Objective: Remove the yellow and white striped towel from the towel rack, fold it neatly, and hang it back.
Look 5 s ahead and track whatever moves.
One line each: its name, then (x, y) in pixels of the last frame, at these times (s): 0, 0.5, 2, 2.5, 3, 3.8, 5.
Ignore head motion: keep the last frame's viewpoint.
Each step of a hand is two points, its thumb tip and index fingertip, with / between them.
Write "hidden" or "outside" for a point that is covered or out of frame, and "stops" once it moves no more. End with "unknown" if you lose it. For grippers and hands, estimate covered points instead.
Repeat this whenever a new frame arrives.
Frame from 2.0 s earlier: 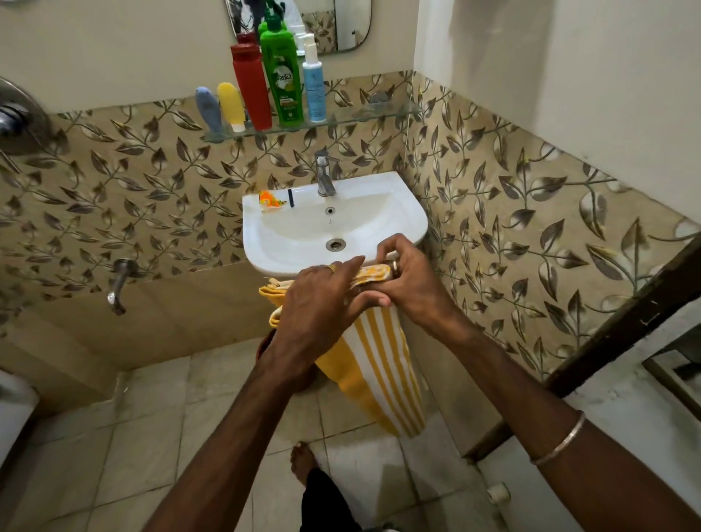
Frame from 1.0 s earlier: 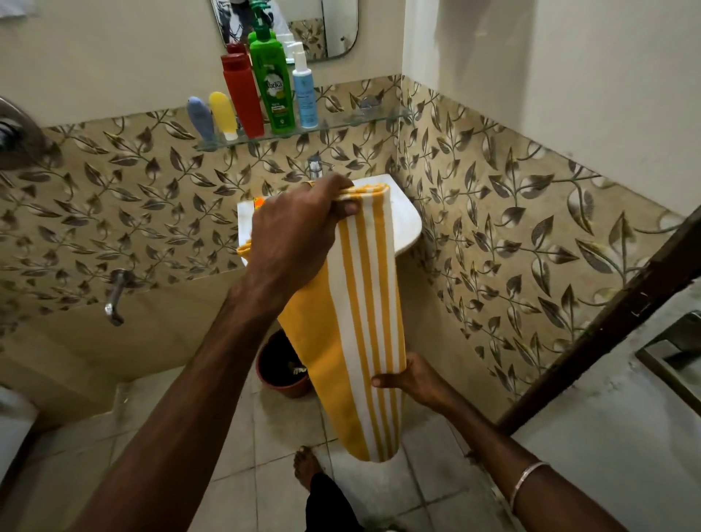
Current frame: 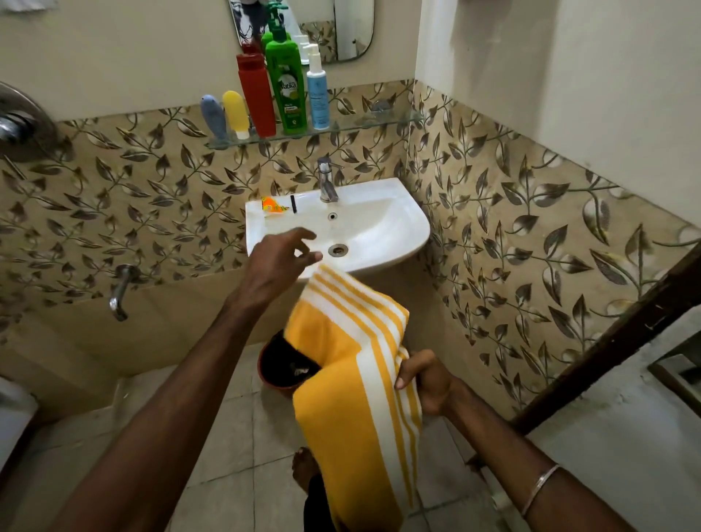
yellow and white striped towel: (353, 395) (361, 391) (353, 376) (388, 361) (356, 334) (369, 313) outside
left hand: (322, 252)/(313, 236) (290, 323)/(326, 346) (334, 342)/(333, 327) (387, 314)/(373, 300) (368, 246)/(349, 252) (368, 258)/(356, 219) outside
right hand: (396, 396)/(354, 370) (389, 358)/(361, 341) (389, 332)/(384, 322) (383, 299)/(385, 282) (404, 393)/(397, 366) (389, 273)/(385, 258) outside

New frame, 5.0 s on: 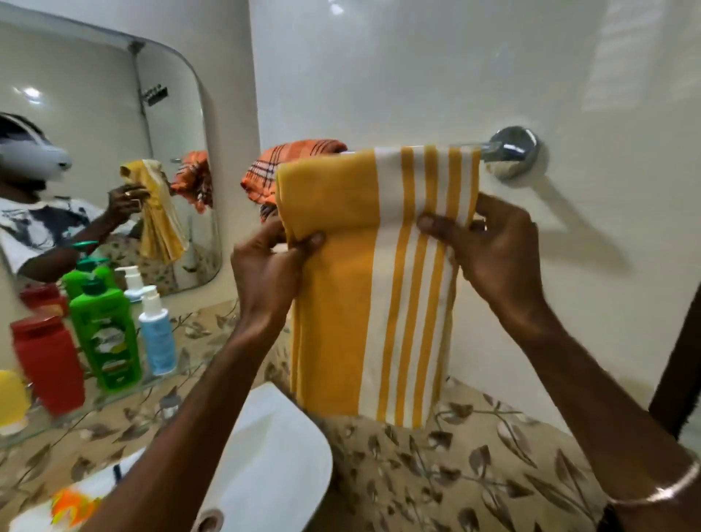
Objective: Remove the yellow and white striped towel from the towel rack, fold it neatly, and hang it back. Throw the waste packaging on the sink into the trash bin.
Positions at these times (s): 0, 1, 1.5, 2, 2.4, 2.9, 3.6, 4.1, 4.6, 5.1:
yellow and white striped towel: (372, 283) (399, 199) (411, 207) (405, 203) (385, 194) (397, 200) (405, 200) hidden hidden hidden
orange and yellow wrapper: (74, 508) (74, 508) (74, 508) (74, 508) (74, 508) (74, 508) (74, 508) (74, 508) (67, 513) (32, 527)
thin black strip: (117, 475) (117, 475) (117, 475) (117, 475) (117, 475) (117, 475) (117, 475) (117, 475) (117, 475) (63, 529)
left hand: (319, 237)/(308, 224) (386, 119)/(385, 108) (365, 132)/(354, 130) (373, 173)/(375, 177) (370, 193)/(374, 197) (367, 205)/(364, 240) (319, 284)/(319, 300) outside outside outside
right hand: (420, 213)/(438, 197) (390, 124)/(426, 131) unknown

